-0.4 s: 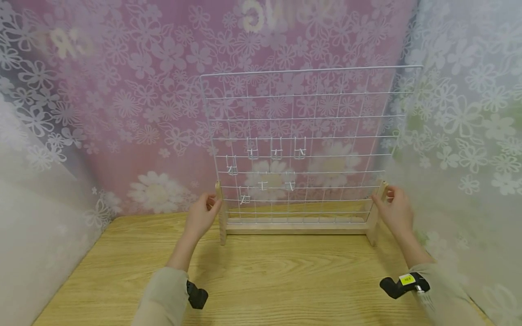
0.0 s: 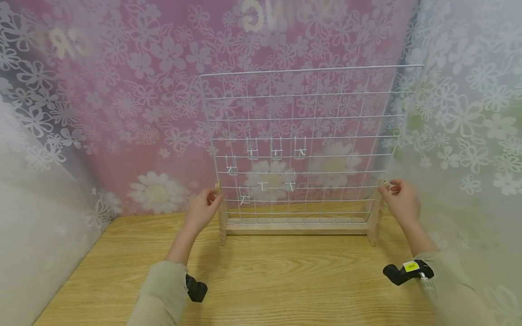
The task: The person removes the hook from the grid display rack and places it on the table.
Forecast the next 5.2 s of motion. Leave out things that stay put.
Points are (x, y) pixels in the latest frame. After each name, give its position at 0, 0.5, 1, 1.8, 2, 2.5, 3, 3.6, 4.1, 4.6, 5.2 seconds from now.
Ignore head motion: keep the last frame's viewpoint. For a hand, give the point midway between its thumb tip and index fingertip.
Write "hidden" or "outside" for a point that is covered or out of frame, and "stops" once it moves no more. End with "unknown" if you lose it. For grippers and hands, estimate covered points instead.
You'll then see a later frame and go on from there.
white metal hook: (232, 168) (232, 168) (232, 168) (232, 168) (232, 168) (232, 168) (232, 168) (232, 169) (233, 168) (229, 162) (222, 176)
left hand: (226, 193) (228, 190) (228, 178) (231, 170) (233, 169) (234, 165) (237, 165) (239, 165) (239, 165) (236, 162) (226, 177)

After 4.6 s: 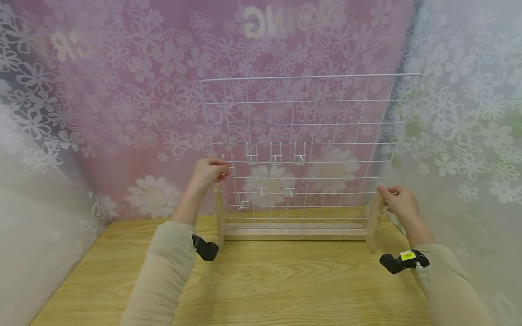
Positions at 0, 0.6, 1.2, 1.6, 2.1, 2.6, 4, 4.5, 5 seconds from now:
white metal hook: (228, 167) (221, 181) (225, 205) (237, 226) (255, 242) (270, 254) (292, 273) (297, 276) (299, 275)
left hand: (235, 166) (226, 182) (228, 205) (240, 225) (258, 241) (273, 254) (290, 271) (297, 275) (299, 277)

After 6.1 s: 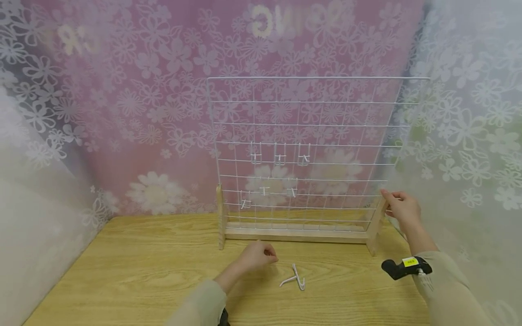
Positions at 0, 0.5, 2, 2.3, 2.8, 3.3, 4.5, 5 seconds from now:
left hand: (282, 259) (266, 249) (245, 211) (244, 204) (249, 199) stops

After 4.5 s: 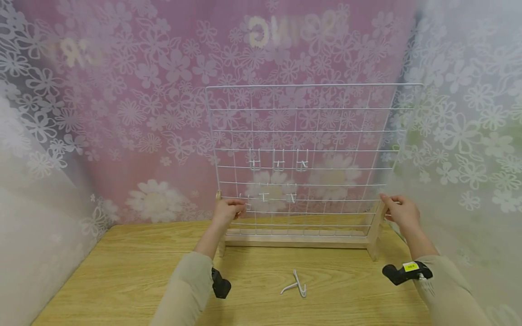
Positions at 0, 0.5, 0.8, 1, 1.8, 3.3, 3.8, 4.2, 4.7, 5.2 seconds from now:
white metal hook: (245, 205) (245, 203) (244, 207) (244, 214) (247, 235) (259, 260) (266, 269) (270, 272) (273, 279) (274, 281)
left hand: (251, 204) (250, 206) (248, 211) (247, 216) (250, 237) (261, 259) (266, 266) (270, 272) (272, 278) (273, 281)

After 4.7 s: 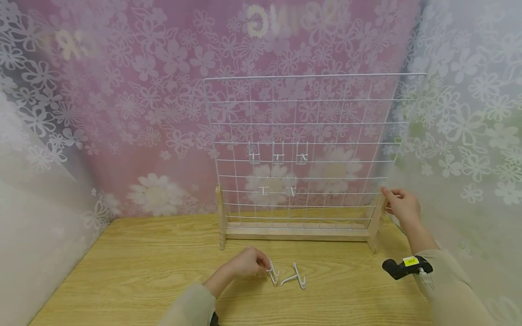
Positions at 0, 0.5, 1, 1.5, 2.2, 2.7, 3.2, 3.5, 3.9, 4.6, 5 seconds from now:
left hand: (272, 271) (273, 275) (274, 276) (274, 278) (273, 279) (271, 273) (265, 258) (260, 247) (255, 235) (249, 218) (247, 209)

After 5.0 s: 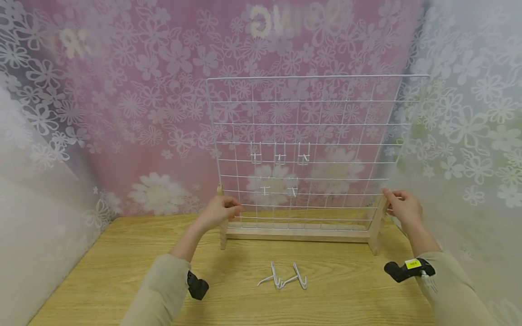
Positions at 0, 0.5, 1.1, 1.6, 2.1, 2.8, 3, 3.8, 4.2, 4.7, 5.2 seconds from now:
white metal hook: (256, 155) (256, 155) (256, 155) (256, 155) (256, 155) (256, 155) (256, 155) (256, 155) (256, 153) (255, 156) (250, 166)
left hand: (248, 209) (248, 194) (249, 181) (251, 167) (255, 159) (261, 155) (263, 155) (263, 155) (262, 155) (258, 161) (253, 170)

